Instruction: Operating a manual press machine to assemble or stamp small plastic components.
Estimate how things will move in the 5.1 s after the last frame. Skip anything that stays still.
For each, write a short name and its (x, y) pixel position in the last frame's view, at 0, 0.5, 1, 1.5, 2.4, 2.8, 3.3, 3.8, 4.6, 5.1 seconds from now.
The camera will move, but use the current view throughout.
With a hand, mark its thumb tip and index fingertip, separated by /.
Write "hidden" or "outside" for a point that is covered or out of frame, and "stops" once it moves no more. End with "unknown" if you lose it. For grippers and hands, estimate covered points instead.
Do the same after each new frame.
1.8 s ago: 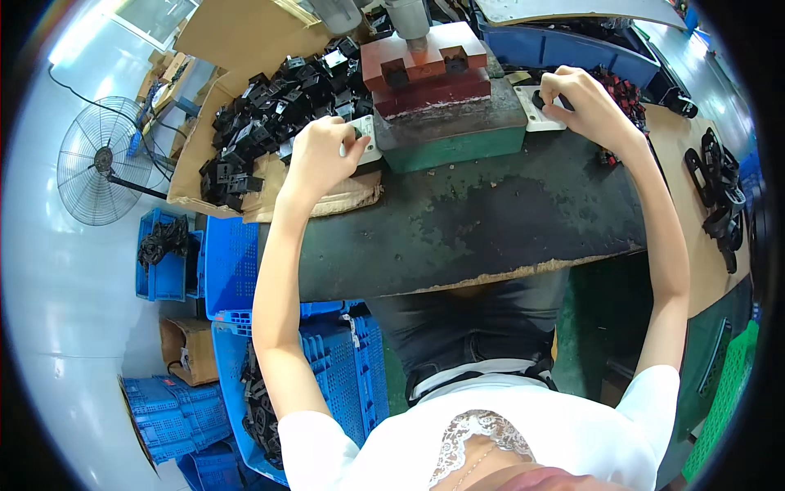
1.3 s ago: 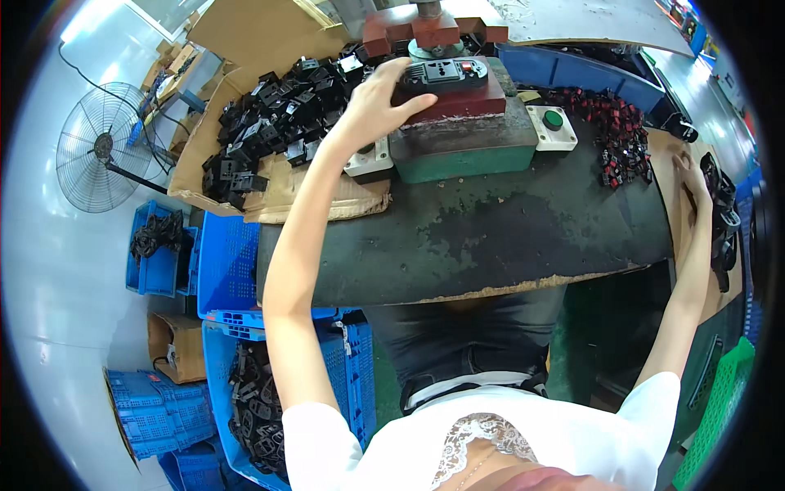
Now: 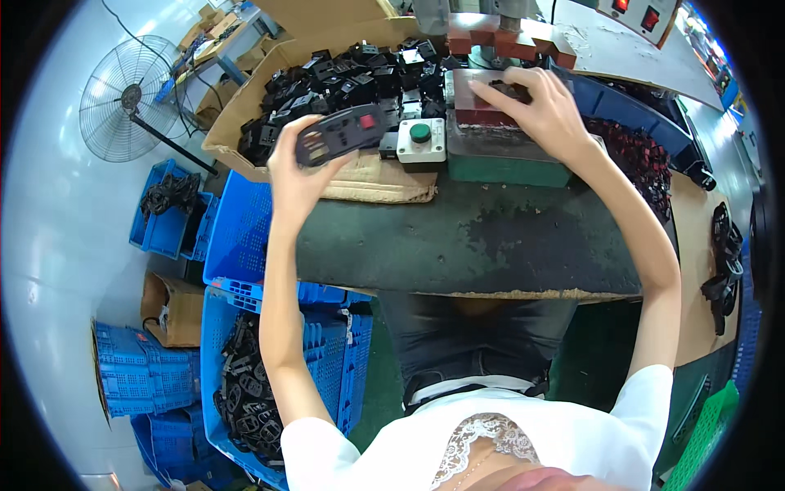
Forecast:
black oval socket faceplate: (521, 90) (515, 92) (494, 82) (503, 84) stops
black square socket module: hidden (347, 131) (345, 129) (325, 114) (430, 81) (447, 64) (503, 74) stops
left hand: (347, 156)/(318, 121) (255, 197)/(244, 188) (346, 141)/(344, 117) (308, 98)/(328, 106) (422, 86)/(430, 70) (454, 74)/(438, 52) (499, 87)/(497, 66) (496, 89)/(498, 77) (434, 108)/(439, 95) (426, 132)/(421, 129)
right hand: (516, 102)/(473, 88) (496, 128)/(472, 93) (467, 105)/(452, 77) (578, 114)/(576, 101) (605, 147)/(602, 132) (596, 145)/(596, 133) (615, 127)/(615, 123) (616, 128)/(611, 118) (578, 118)/(573, 108) (565, 126)/(558, 114)

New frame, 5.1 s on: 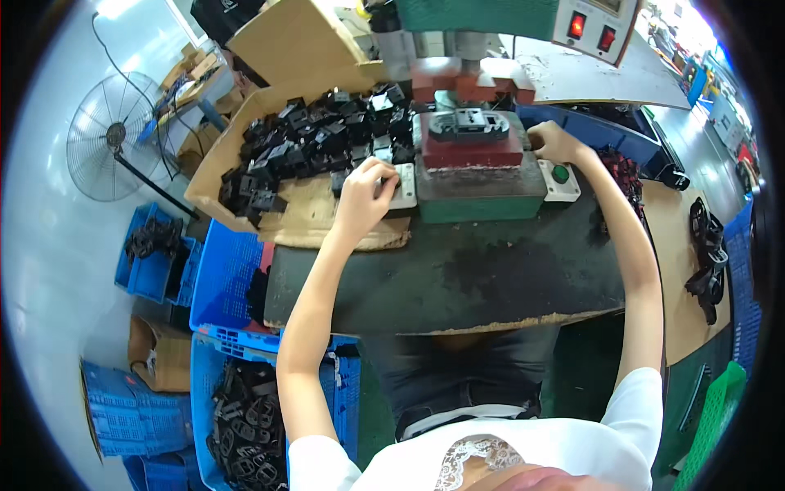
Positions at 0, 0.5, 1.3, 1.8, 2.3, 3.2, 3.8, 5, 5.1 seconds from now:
small red rocker switch: (535, 140) (535, 123) (488, 144) (496, 148) (504, 162) (484, 275) (489, 269) (497, 112) (494, 115)
right hand: (533, 155)/(525, 144) (540, 133)/(530, 115) (520, 130)/(512, 125) (491, 155)/(479, 138) (511, 160)/(493, 147) (490, 279)/(475, 253) (487, 282)/(484, 267) (495, 117)/(493, 105) (499, 116)/(492, 107)

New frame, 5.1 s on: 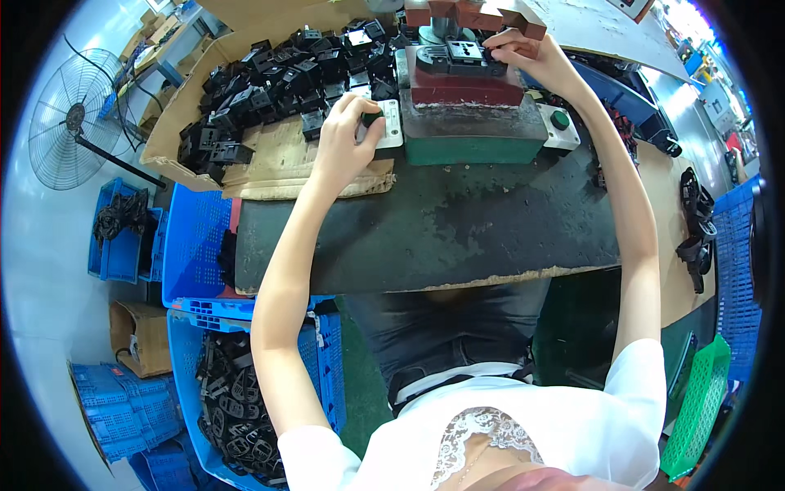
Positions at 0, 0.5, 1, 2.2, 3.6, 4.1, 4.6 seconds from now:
black oval socket faceplate: (462, 56) (462, 56) (462, 56) (462, 56) (463, 61) (478, 65) (331, 110)
black square socket module: (465, 50) (465, 50) (465, 50) (465, 50) (467, 57) (474, 62) (323, 111)
small red rocker switch: (489, 53) (489, 51) (488, 51) (484, 56) (477, 60) (492, 64) (360, 103)
black oval socket faceplate: hidden hidden hidden hidden (687, 184) (677, 180) (593, 114)
left hand: (381, 123)/(374, 112) (379, 121)/(370, 111) (379, 121)/(368, 116) (380, 120)/(372, 114) (443, 74)/(427, 34) (466, 92)/(461, 42) (333, 138)/(318, 81)
right hand: (495, 54)/(487, 45) (496, 52)/(483, 35) (496, 56)/(489, 45) (561, 123)/(565, 109) (683, 191)/(698, 183) (686, 180)/(692, 173) (631, 110)/(623, 79)

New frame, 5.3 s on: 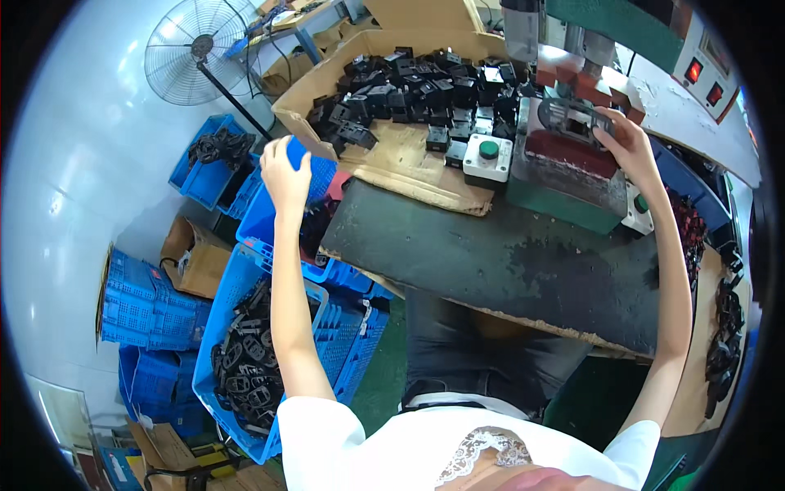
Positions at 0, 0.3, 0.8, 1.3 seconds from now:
black square socket module: (357, 135) (363, 138) (387, 123) (447, 94)
left hand: (307, 154)/(289, 136) (369, 150)/(359, 122) (391, 130)/(379, 119) (439, 81)/(448, 82)
right hand: (598, 130)/(598, 112) (587, 114)/(584, 100) (571, 131)/(572, 104) (675, 174)/(672, 171)

